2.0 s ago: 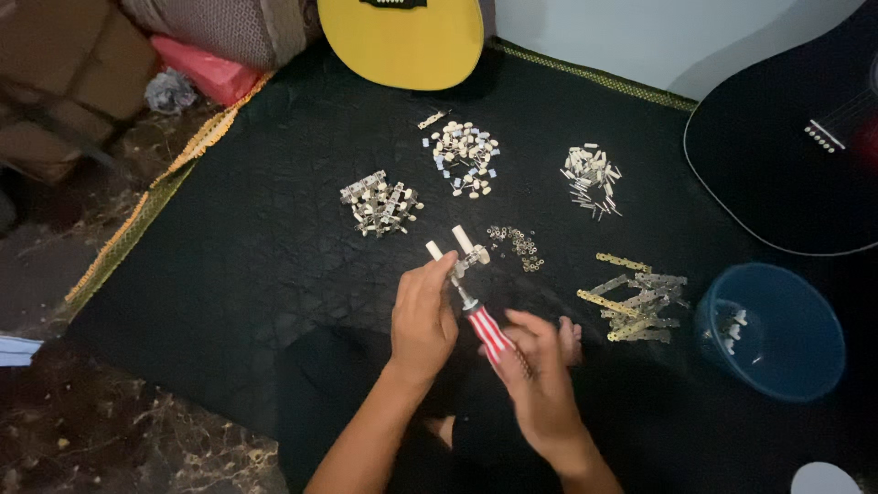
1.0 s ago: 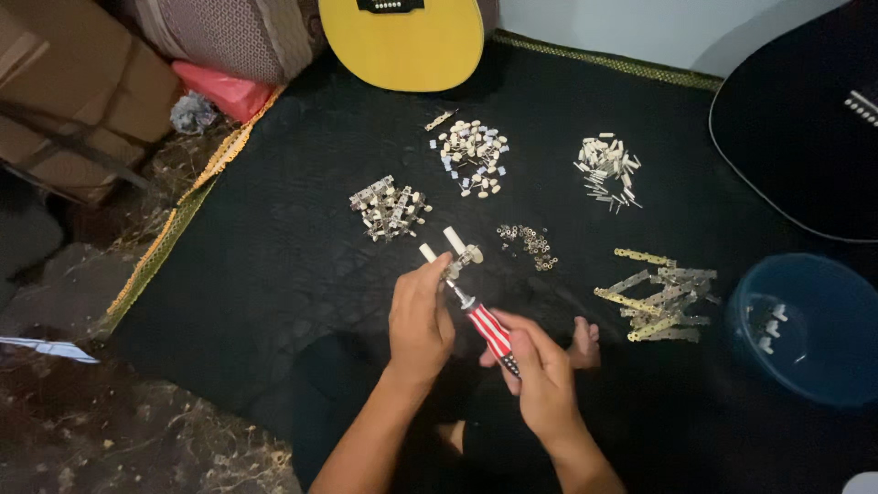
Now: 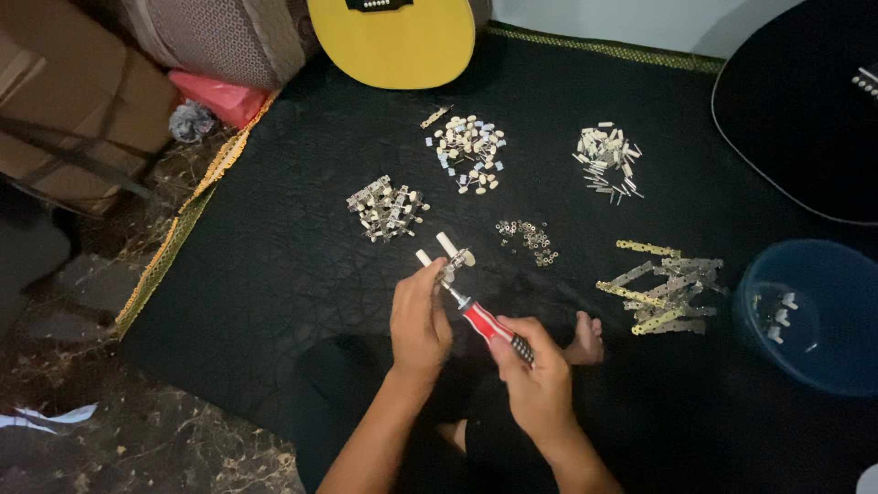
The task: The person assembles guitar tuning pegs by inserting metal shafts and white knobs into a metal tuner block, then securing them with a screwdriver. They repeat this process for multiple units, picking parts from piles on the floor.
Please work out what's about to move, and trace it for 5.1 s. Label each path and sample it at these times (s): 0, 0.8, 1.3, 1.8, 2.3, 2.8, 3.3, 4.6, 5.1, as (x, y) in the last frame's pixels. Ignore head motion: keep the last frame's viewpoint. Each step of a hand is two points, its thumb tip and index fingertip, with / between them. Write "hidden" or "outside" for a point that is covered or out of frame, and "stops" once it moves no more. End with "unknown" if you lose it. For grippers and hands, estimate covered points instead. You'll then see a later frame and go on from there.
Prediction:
red and white flag-pattern screwdriver: (486, 324) (481, 323) (472, 323) (476, 320) (469, 317) (472, 330) (479, 327) (533, 355) (538, 333)
metal tuner plate with white pegs: (451, 266) (446, 266) (442, 256) (442, 259) (440, 255) (451, 267) (460, 267) (513, 286) (525, 271)
left hand: (434, 291)/(441, 264) (430, 291)/(436, 263) (426, 282)/(431, 251) (428, 285)/(433, 257) (425, 284)/(431, 253) (434, 291)/(443, 263) (439, 289)/(456, 264) (487, 323)/(507, 284) (499, 314)/(521, 270)
right hand: (497, 343)/(496, 323) (516, 333)/(491, 325) (468, 369)/(494, 330) (502, 340)/(494, 319) (497, 339)/(499, 310) (462, 360)/(485, 320) (475, 342)/(488, 312) (522, 375)/(536, 347) (522, 346)/(544, 326)

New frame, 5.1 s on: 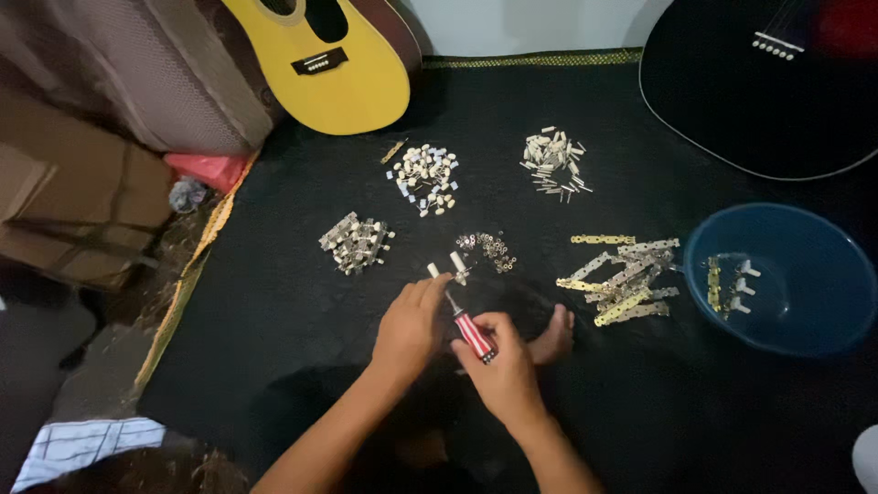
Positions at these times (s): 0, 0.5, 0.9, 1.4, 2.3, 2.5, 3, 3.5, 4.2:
red and white flag-pattern screwdriver: (471, 332) (470, 312) (498, 275) (476, 290) (475, 282) (468, 286) (468, 286) (463, 278) (467, 290)
metal tuner plate with white pegs: (453, 277) (432, 251) (418, 236) (418, 236) (410, 236) (410, 235) (412, 239) (406, 236) (398, 236)
left hand: (436, 320)/(448, 277) (422, 269)/(428, 249) (411, 250)/(418, 239) (413, 248)/(419, 236) (405, 251)/(408, 235) (403, 251)/(407, 234) (405, 252)/(411, 237) (402, 251)/(404, 235) (393, 249)/(398, 235)
right hand: (458, 347)/(475, 324) (435, 310)/(448, 294) (458, 264)/(462, 251) (444, 283)/(443, 263) (447, 290)/(444, 270) (433, 278)/(436, 258) (435, 276)/(433, 254) (430, 264)/(431, 250) (434, 295)/(451, 281)

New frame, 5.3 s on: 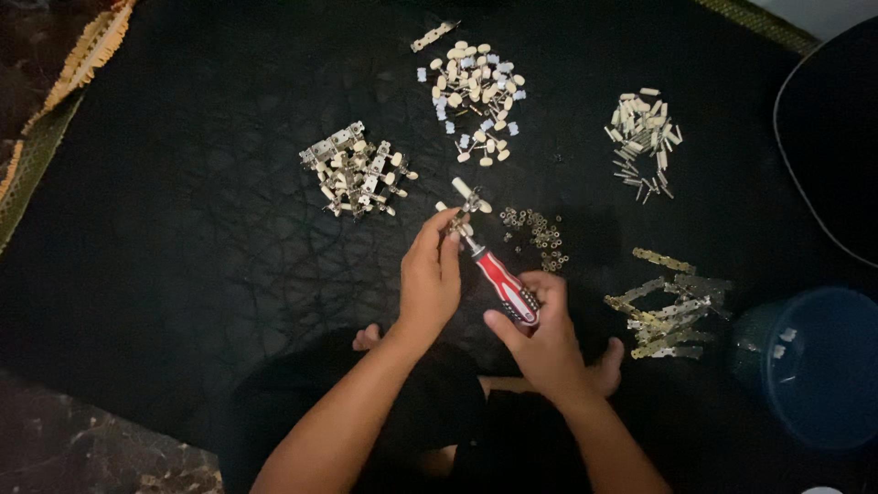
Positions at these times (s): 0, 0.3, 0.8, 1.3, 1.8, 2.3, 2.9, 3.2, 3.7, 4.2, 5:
metal tuner plate with white pegs: (464, 213) (468, 214) (464, 217) (486, 224) (521, 255) (531, 251) (402, 166) (397, 159) (387, 162) (469, 175) (553, 258)
white tuning knob with metal shaft: hidden hidden hidden hidden hidden hidden hidden hidden (507, 155) (556, 211) (533, 270)
left hand: (450, 234)/(458, 210) (450, 235)/(460, 213) (452, 234)/(458, 213) (473, 242)/(481, 225) (504, 271)/(516, 253) (502, 268)/(508, 274) (408, 206)/(413, 193) (405, 197)/(410, 184) (399, 197)/(402, 186) (471, 225)/(479, 200) (521, 270)/(531, 257)
right hand: (487, 313)/(525, 277) (500, 313)/(529, 278) (516, 288)/(513, 277) (521, 276)/(544, 240) (539, 269)/(543, 256) (554, 264)/(554, 256) (490, 149)/(489, 132) (499, 150)/(499, 150) (504, 159)/(509, 151) (551, 213)/(557, 190) (531, 279)/(547, 271)

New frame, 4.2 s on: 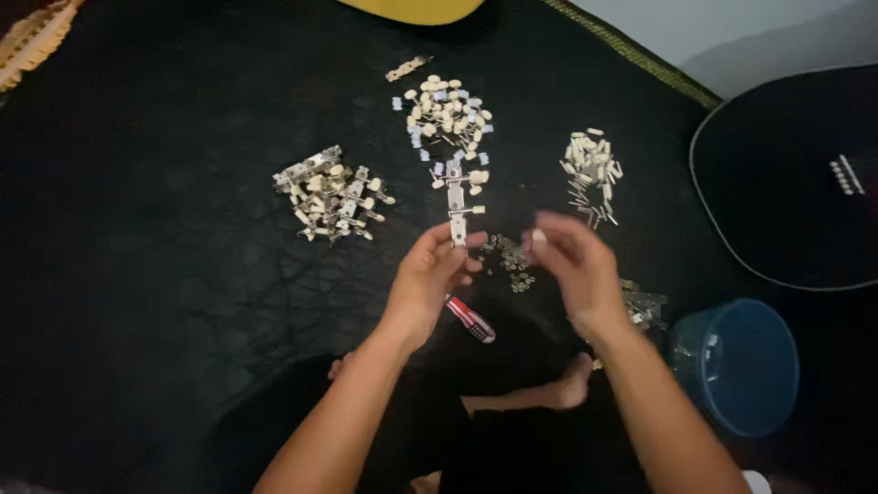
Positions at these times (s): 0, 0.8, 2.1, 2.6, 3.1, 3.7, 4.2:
metal tuner plate with white pegs: (457, 206) (538, 283) (497, 271) (412, 203) (410, 201) (414, 207) (418, 218)
white tuning knob with metal shaft: (538, 240) (518, 295) (508, 287) (440, 244) (439, 242) (440, 247) (445, 258)
left hand: (460, 253)/(466, 230) (512, 296)/(521, 283) (479, 288)/(480, 278) (417, 240)/(421, 235) (417, 238)/(421, 231) (420, 243)/(423, 237) (429, 248)/(428, 242)
right hand: (535, 243)/(537, 221) (517, 304)/(530, 295) (490, 302)/(498, 283) (508, 286)/(512, 274) (503, 286)/(505, 273) (602, 224)/(614, 209) (583, 185)/(583, 186)

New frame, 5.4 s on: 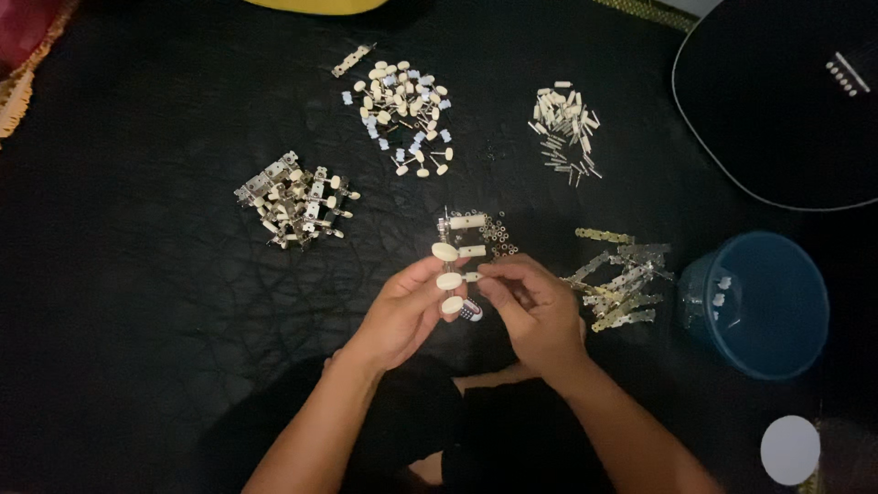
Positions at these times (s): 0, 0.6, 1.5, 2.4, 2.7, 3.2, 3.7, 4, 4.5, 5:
metal tuner plate with white pegs: (447, 255) (447, 252) (419, 238) (421, 235) (425, 233) (422, 234) (416, 252) stops
white tuning knob with metal shaft: (451, 305) (456, 304) (425, 268) (419, 266) (425, 263) stops
left hand: (450, 276)/(464, 265) (450, 280)/(467, 265) (412, 257)/(418, 255) (407, 254)/(407, 248) (413, 258)/(417, 248) (405, 260)/(411, 249) (412, 264)/(412, 253) stops
right hand: (483, 280)/(480, 271) (477, 280)/(475, 269) (457, 239)/(456, 242) (441, 228)/(436, 225) (421, 246)/(419, 244) (420, 243)/(421, 246) (415, 246)/(419, 249) (418, 241)/(427, 244) (414, 241)/(425, 245) (422, 252)/(425, 256)

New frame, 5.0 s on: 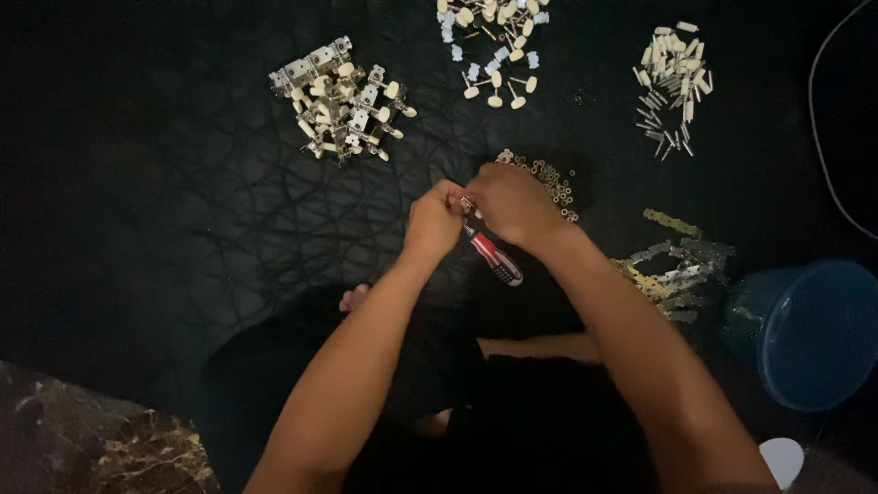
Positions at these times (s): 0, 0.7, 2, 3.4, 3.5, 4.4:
metal tuner plate with white pegs: (469, 200) (469, 201) (487, 180) (469, 199) stops
right hand: (481, 199)/(482, 204) (469, 189)/(483, 195) (598, 128)/(601, 112) (471, 197)/(475, 199) (469, 192)/(473, 196) (468, 197)/(482, 192)

